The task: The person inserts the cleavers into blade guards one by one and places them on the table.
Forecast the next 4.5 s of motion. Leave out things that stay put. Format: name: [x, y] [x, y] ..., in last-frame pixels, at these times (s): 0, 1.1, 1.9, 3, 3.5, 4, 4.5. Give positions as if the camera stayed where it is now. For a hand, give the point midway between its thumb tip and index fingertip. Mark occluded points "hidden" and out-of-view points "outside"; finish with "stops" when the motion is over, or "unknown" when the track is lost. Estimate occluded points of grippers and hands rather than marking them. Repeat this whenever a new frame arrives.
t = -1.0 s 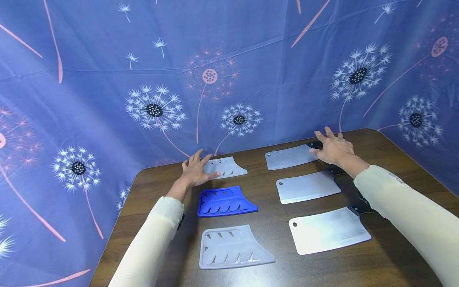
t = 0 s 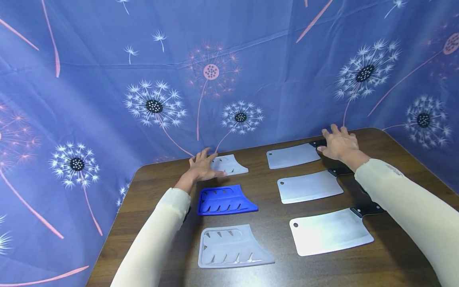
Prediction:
white plastic blade guard: [226, 165] [226, 165] [226, 167] [226, 162] [225, 154] [221, 148] [221, 148]
steel cleaver with black handle: [304, 154] [304, 154] [303, 153] [304, 150] [298, 144] [294, 137] [294, 135]
left hand: [225, 163] [230, 166] [230, 168] [230, 163] [230, 154] [225, 150] [226, 148]
right hand: [328, 139] [327, 141] [325, 144] [330, 140] [329, 133] [328, 123] [330, 121]

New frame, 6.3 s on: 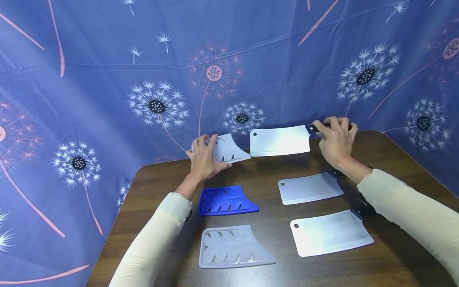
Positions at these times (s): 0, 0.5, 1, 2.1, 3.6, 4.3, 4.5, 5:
white plastic blade guard: [223, 149] [223, 151] [223, 151] [226, 154] [223, 156] [229, 158] [231, 157] [236, 159]
steel cleaver with black handle: [292, 140] [291, 143] [292, 143] [292, 144] [289, 150] [278, 154] [273, 156] [260, 158]
left hand: [228, 150] [228, 151] [228, 153] [232, 154] [229, 156] [236, 157] [237, 157] [244, 159]
right hand: [325, 127] [324, 129] [325, 129] [325, 132] [322, 141] [309, 145] [304, 146] [290, 147]

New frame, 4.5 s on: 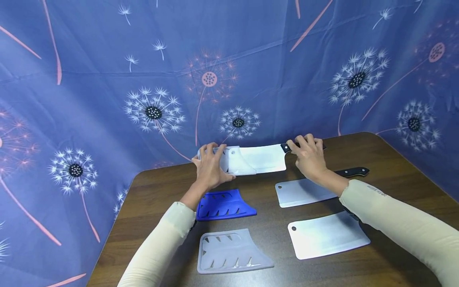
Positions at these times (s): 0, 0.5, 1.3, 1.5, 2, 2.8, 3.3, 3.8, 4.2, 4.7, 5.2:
white plastic blade guard: [227, 161] [232, 162] [238, 162] [239, 164] [241, 165] [242, 168] [241, 171] stops
steel cleaver with black handle: [269, 159] [256, 161] [251, 162] [252, 164] [252, 165] [252, 166] [252, 169] stops
left hand: [234, 161] [240, 162] [245, 164] [246, 164] [248, 166] [248, 168] [247, 171] [247, 172] [247, 170] [243, 170] [241, 178]
right hand: [299, 148] [285, 150] [279, 151] [279, 153] [277, 153] [273, 156] [272, 161] [272, 162] [273, 160] [284, 158] [304, 160]

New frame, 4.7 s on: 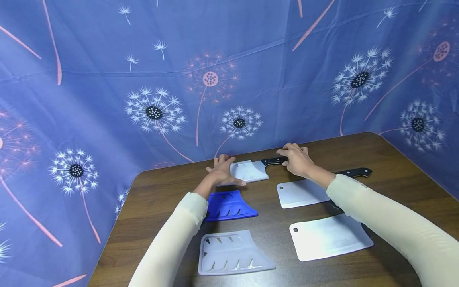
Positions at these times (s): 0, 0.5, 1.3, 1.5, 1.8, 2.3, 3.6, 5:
blue plastic blade guard: [224, 206] [224, 206] [224, 206] [224, 206] [224, 206] [226, 205] [226, 205] [222, 182]
steel cleaver with black handle: [314, 192] [314, 192] [314, 192] [314, 192] [314, 192] [326, 191] [325, 189] [316, 168]
left hand: [244, 170] [242, 178] [232, 197] [231, 202] [231, 205] [234, 207] [235, 207] [227, 183]
right hand: [286, 159] [306, 161] [329, 167] [334, 168] [340, 171] [343, 175] [345, 174] [345, 156]

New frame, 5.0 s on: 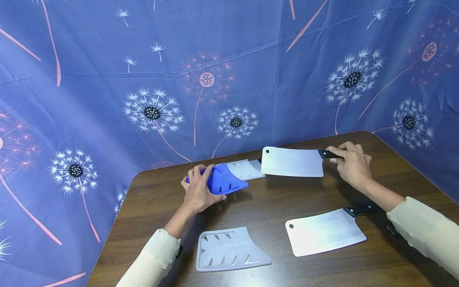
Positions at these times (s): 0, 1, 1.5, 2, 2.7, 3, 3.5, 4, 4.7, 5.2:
blue plastic blade guard: [219, 180] [221, 176] [222, 175] [222, 177] [225, 181] [225, 183] [230, 185] stops
steel cleaver with black handle: [305, 163] [297, 163] [295, 165] [294, 166] [286, 173] [282, 175] [275, 178] stops
left hand: [224, 182] [226, 178] [227, 177] [227, 178] [231, 182] [231, 183] [237, 185] [238, 187] stops
right hand: [338, 154] [332, 153] [331, 154] [332, 155] [321, 159] [317, 160] [308, 163] [309, 165] [307, 166] [302, 167]

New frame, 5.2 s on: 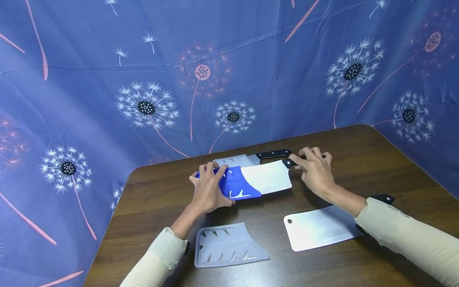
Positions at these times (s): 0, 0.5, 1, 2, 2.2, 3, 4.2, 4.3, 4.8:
blue plastic blade guard: [229, 183] [242, 185] [243, 186] [243, 188] [243, 189] [243, 194] stops
steel cleaver with black handle: [273, 177] [262, 181] [259, 182] [258, 184] [258, 186] [258, 190] [258, 193] stops
left hand: [238, 185] [249, 185] [251, 189] [251, 190] [251, 191] [251, 194] stops
right hand: [301, 162] [291, 168] [286, 174] [281, 174] [281, 175] [280, 179] [279, 183] [279, 182] [285, 178]

